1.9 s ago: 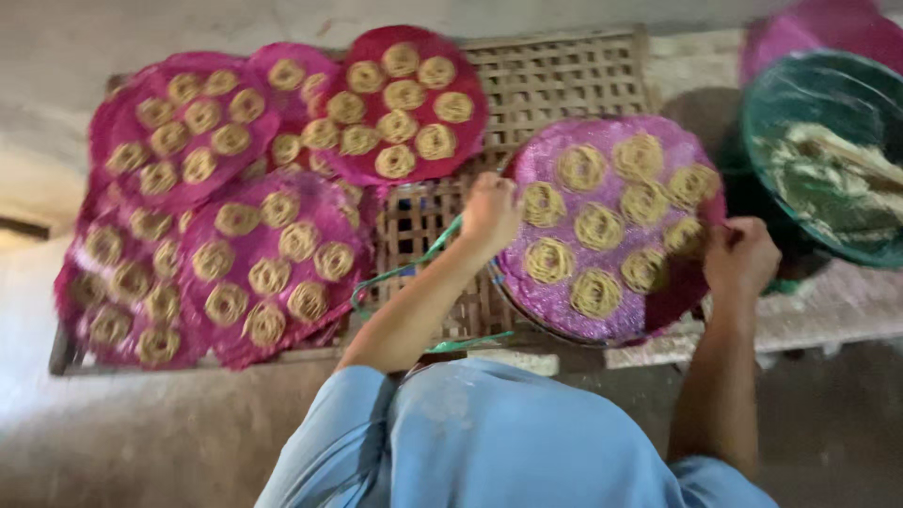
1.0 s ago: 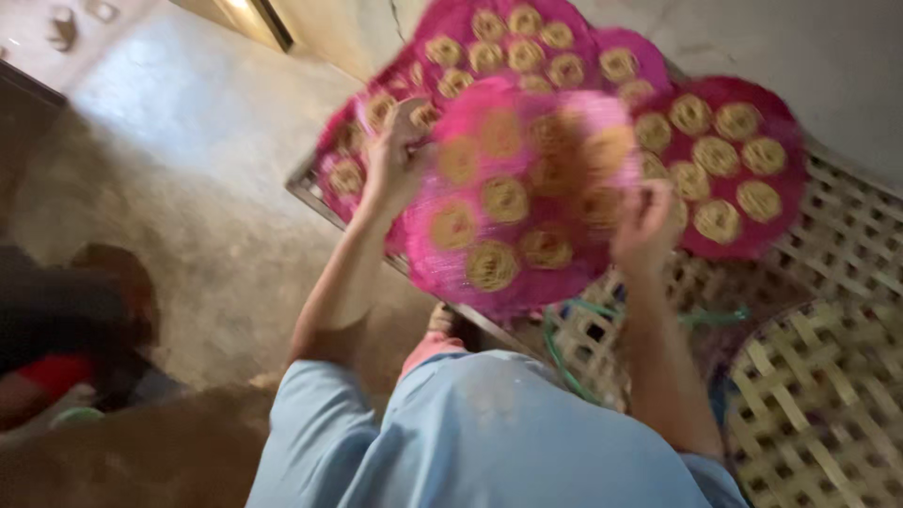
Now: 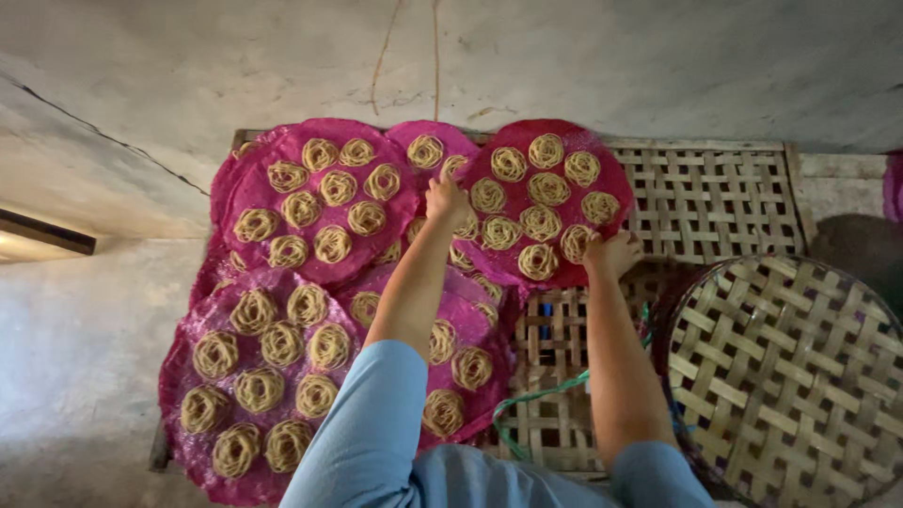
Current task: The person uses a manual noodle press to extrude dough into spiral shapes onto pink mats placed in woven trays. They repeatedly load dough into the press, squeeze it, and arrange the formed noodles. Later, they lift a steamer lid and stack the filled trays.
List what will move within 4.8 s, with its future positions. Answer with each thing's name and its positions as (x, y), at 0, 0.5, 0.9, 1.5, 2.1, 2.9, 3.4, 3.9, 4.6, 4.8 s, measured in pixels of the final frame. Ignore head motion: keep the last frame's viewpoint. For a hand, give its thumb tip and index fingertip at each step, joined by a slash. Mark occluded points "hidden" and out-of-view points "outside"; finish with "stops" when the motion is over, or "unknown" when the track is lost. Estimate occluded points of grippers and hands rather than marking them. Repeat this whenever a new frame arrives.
red mat with yellow noodle spirals: (543, 202) (537, 200) (345, 212) (339, 272) stops
round woven bamboo tray: (790, 384) (790, 384) (790, 384) (790, 384) (755, 360) outside outside stops
small green cup: hidden hidden hidden hidden hidden (892, 393) (876, 390) (704, 437) outside hidden
left hand: (471, 183)/(447, 162) (474, 154)/(461, 154) (246, 193)/(228, 202) (367, 306)/(370, 294) (624, 339)/(610, 317) (713, 346)/(708, 309) (750, 284)/(729, 232) (619, 419)/(631, 370) (622, 328)/(616, 298) (628, 325)/(626, 300)
right hand: (597, 222)/(630, 222) (602, 150)/(611, 153) (445, 172)/(449, 153) (598, 330)/(604, 309) (897, 432)/outside outside (852, 365)/(898, 340) (678, 454)/(685, 392) (884, 447)/outside (895, 430)/outside

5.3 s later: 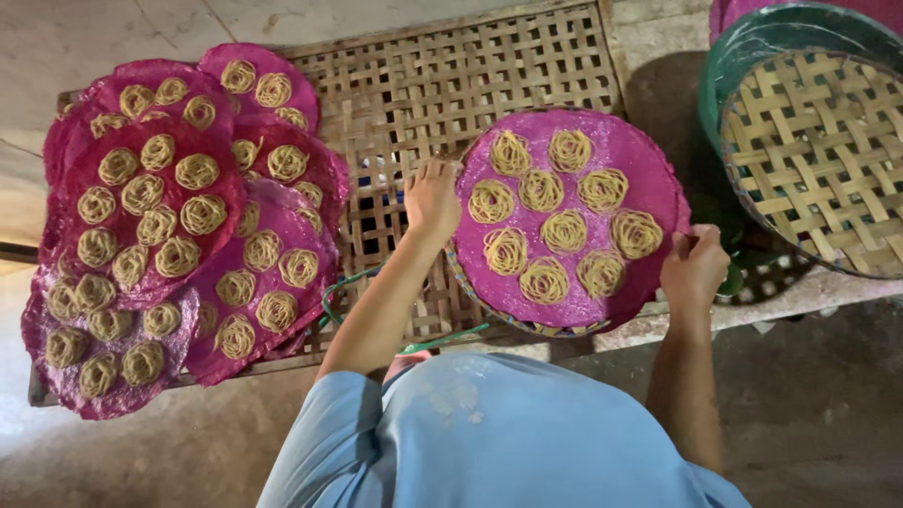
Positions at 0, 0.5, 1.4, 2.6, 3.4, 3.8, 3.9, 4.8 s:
pink mat with yellow noodle spirals: (567, 219) (578, 215) (144, 298) stops
round woven bamboo tray: (557, 327) (557, 327) (557, 327) (565, 224) (856, 178) stops
small purple cup: hidden hidden hidden hidden (512, 144) (547, 276) (545, 311) hidden
small purple cup: hidden hidden hidden hidden (672, 209) (664, 209) (673, 211) (750, 285)
left hand: (452, 194)/(455, 169) (492, 172)/(478, 163) outside (451, 203)/(441, 195) (527, 165)/(505, 111) (545, 289)/(564, 250) (538, 335)/(568, 287) (530, 271)/(523, 230)
right hand: (679, 227)/(695, 224) (685, 223)/(693, 232) (198, 239)/(202, 234) (697, 245)/(694, 240) outside (636, 205)/(692, 164) (653, 201)/(707, 168) (714, 266)/(779, 259)

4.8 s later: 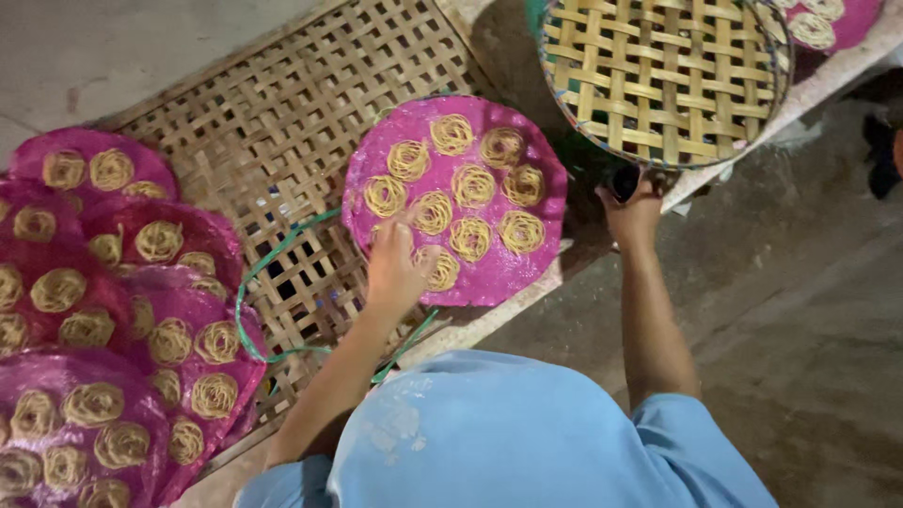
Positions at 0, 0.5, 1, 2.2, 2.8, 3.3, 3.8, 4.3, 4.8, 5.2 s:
pink mat with yellow noodle spirals: (456, 198) (461, 196) (466, 186) (180, 189) (78, 234) stops
round woven bamboo tray: hidden hidden hidden (416, 209) (416, 209) (446, 203) (605, 72) (686, 67) stops
small lime green cup: hidden hidden hidden hidden hidden hidden (389, 125) (394, 123) (406, 262) hidden
small pink cup: hidden hidden hidden hidden hidden hidden hidden (536, 175) (511, 189) (451, 255)
left hand: (435, 250)/(412, 215) (359, 200)/(346, 194) (361, 188)/(351, 182) outside/(7, 229) (63, 211)/(68, 204) (357, 207)/(339, 185) (348, 187)/(340, 153) (413, 130)/(376, 90) (417, 287)/(407, 236) (438, 287)/(409, 222)
right hand: (590, 179)/(637, 152) (541, 167)/(553, 157) (537, 162)/(552, 163) (137, 90)/(172, 86) (350, 155)/(359, 126) (547, 207)/(554, 203) (714, 150)/(714, 130) (660, 158)/(659, 148) (495, 209)/(508, 178) (450, 274)/(447, 230)

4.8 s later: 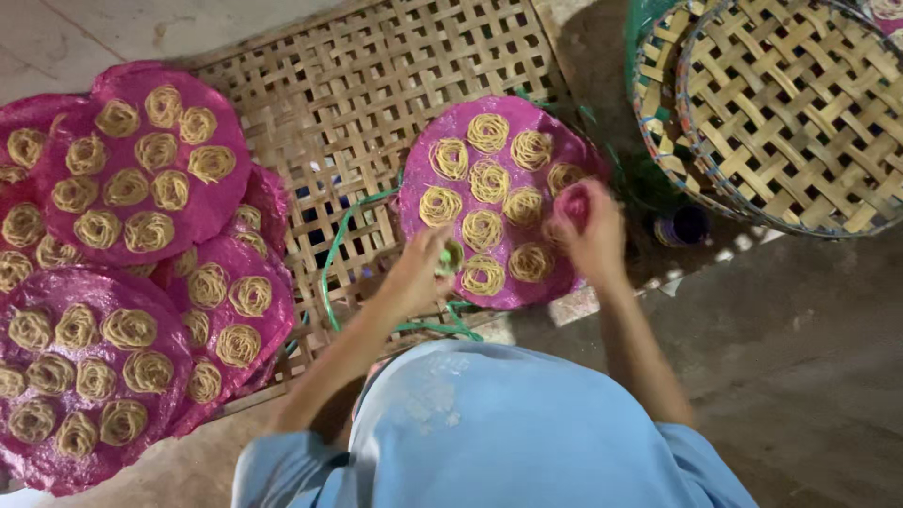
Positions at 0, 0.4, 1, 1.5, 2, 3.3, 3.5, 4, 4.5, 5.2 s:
pink mat with yellow noodle spirals: (501, 202) (501, 202) (501, 202) (506, 203) (508, 197) (187, 305) (187, 305) (187, 305) hidden hidden
woven tray with green string handles: hidden hidden hidden hidden hidden (506, 206) (512, 210) (489, 207) outside outside
small pink cup: (571, 206) (495, 261) (695, 225) (706, 224) (706, 224) (706, 224) (706, 224) (706, 224) hidden hidden
left hand: (452, 283)/(453, 230) (473, 289)/(460, 218) (420, 210)/(399, 183) (427, 196)/(398, 181) (433, 190)/(415, 169) (280, 312)/(275, 290) (374, 285)/(376, 260) (419, 302)/(408, 296) (740, 337)/(722, 294) outside
right hand: (549, 223)/(570, 193) (489, 279)/(496, 233) (657, 209)/(724, 190) (581, 144)/(606, 121) (587, 150)/(603, 144) (543, 272)/(583, 266) (554, 270)/(596, 265) (563, 312)/(602, 273) outside outside

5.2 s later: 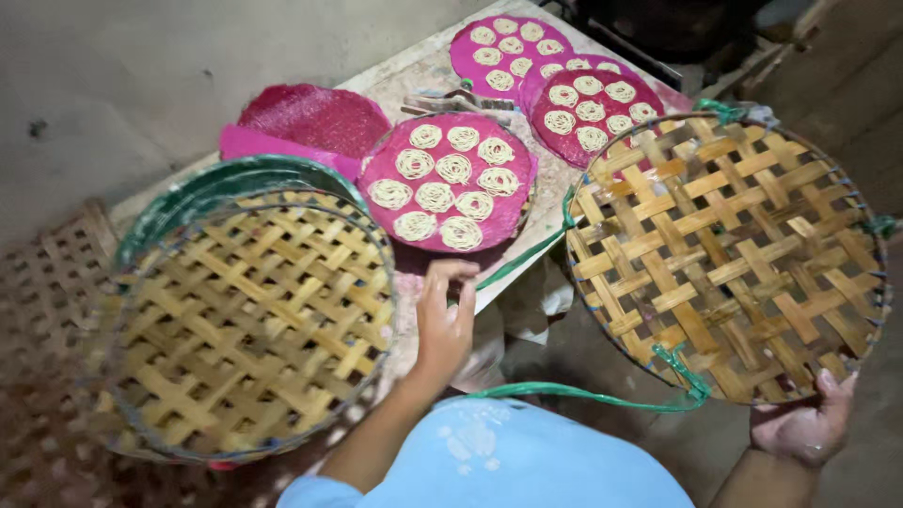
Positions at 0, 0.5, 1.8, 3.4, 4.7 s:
pink mat with pale noodle spirals: (446, 181) (427, 188) (486, 180) (429, 186) (448, 171)
woven tray with green string handles: (727, 261) (688, 190) (491, 188) (434, 189) (451, 178)
small pink cup: hidden hidden hidden (190, 475) (593, 166)
left hand: (478, 288)/(479, 274) (526, 179)/(510, 162) (427, 209)/(398, 192) (181, 467)/(160, 447) (589, 222)/(559, 186)
right hand: (821, 381)/(842, 339) (791, 229)/(786, 195) (574, 195)/(561, 179) (449, 149)/(458, 117) (591, 200)/(571, 164)

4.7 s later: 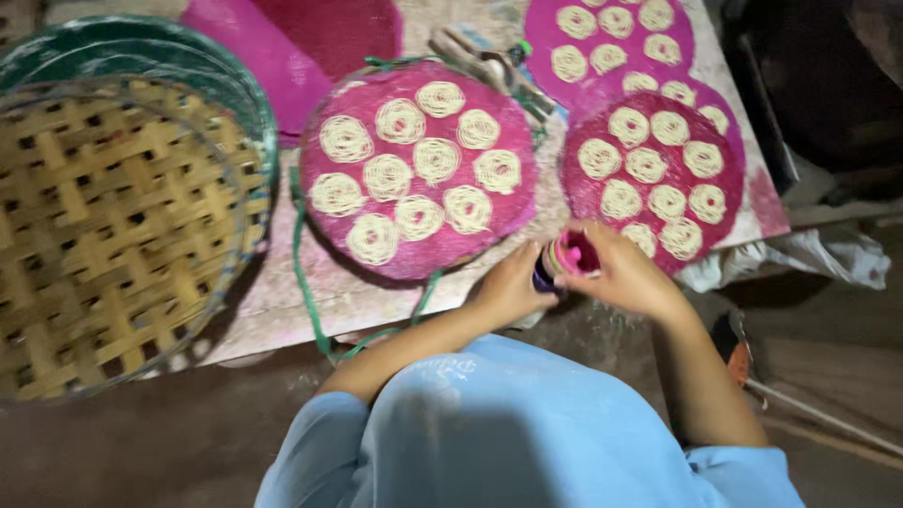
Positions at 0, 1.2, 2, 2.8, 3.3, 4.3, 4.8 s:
round woven bamboo tray: (92, 240) (92, 240) (92, 240) (33, 204) (463, 143) (406, 160) (406, 160)
small purple cup: (545, 277) (564, 224) stops
small lime green cup: (555, 257) (394, 219) (292, 103) (292, 103) (292, 103) hidden hidden
small pink cup: (576, 254) (409, 212) (400, 65) (471, 79) hidden hidden hidden
left hand: (553, 299)/(546, 241) (407, 337)/(414, 309) (78, 405)/(52, 379) outside (363, 220)/(324, 192) (428, 245)/(417, 210) (592, 133)/(579, 127)
right hand: (555, 286)/(564, 229) (419, 251)/(403, 197) (391, 101)/(416, 59) (379, 166)/(377, 121) (582, 152)/(594, 123) (650, 188)/(673, 168) (724, 208)/(736, 216)

